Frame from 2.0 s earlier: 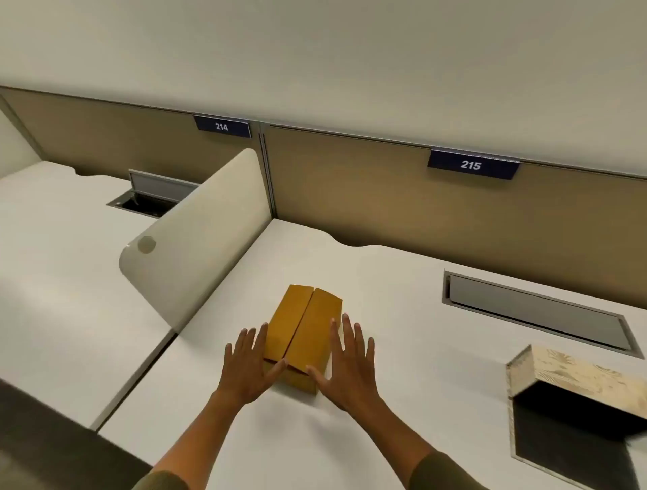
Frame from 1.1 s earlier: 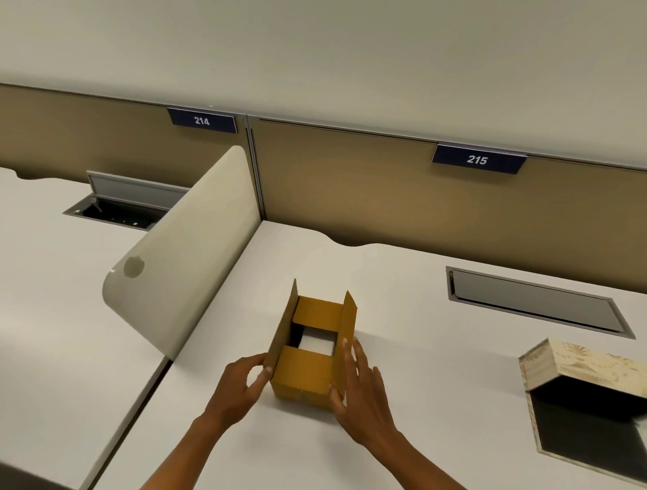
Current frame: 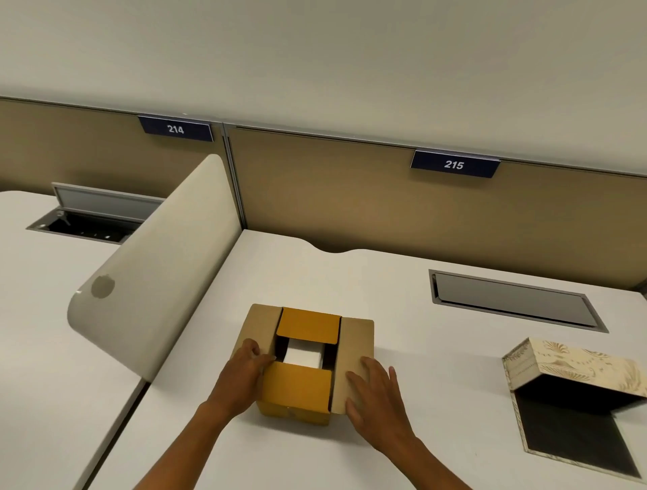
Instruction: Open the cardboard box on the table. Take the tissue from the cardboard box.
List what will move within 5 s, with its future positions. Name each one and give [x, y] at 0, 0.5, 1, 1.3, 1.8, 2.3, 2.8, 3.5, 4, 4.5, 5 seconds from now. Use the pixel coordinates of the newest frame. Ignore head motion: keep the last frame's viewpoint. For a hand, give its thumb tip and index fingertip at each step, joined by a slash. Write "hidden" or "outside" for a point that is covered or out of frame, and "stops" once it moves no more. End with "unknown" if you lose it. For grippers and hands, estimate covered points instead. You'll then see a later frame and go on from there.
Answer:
yellow cardboard box: [303, 365] [299, 367] [298, 378] [297, 379] [299, 375] [296, 376] [296, 380] [296, 373] [272, 363] [284, 354] [284, 354]
stack of white tissues: [303, 356] [303, 356] [303, 356] [303, 356] [308, 370] [315, 359] [316, 352] [322, 344] [341, 338] [402, 378] [502, 446]
left hand: [266, 372]/[272, 355] [270, 361]/[268, 358] [275, 426]/[279, 362] [279, 425]/[279, 359] [315, 380]/[295, 344] [311, 369]/[288, 362] [319, 366]/[296, 367] [320, 364]/[310, 362] [323, 355]/[320, 352] [374, 371]/[368, 353] [457, 433]/[442, 400]
right hand: [348, 407]/[349, 386] [330, 383]/[328, 397] [316, 432]/[333, 373] [315, 433]/[335, 373] [318, 388]/[341, 343] [324, 382]/[342, 343] [326, 387]/[342, 352] [331, 385]/[344, 351] [342, 359]/[355, 335] [400, 340]/[417, 327] [468, 392]/[512, 387]

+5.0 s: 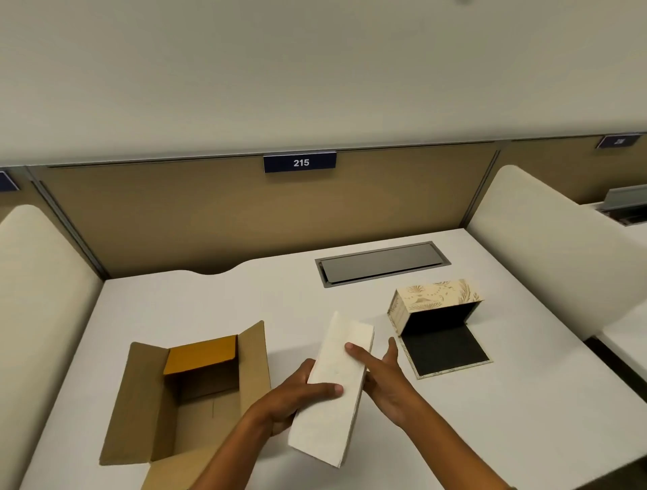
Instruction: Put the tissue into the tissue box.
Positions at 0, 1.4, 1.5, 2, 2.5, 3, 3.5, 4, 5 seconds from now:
stack of white tissues: [333, 389] [465, 353] [465, 352] [453, 338] [446, 348] [442, 344] [439, 343] [435, 338] [434, 343]
left hand: [343, 393]/[333, 370] [462, 370]/[431, 339] [462, 367]/[434, 338] [447, 352]/[433, 327] [435, 360]/[419, 330] [432, 351]/[415, 335] [430, 349]/[426, 330] [426, 330]/[425, 337] [404, 325]/[398, 326]
right hand: [344, 354]/[384, 334] [521, 356]/[506, 324] [522, 357]/[506, 325] [493, 344]/[487, 308] [481, 346]/[478, 323] [478, 340]/[476, 320] [481, 344]/[475, 321] [476, 327]/[471, 324] [487, 309]/[484, 317]

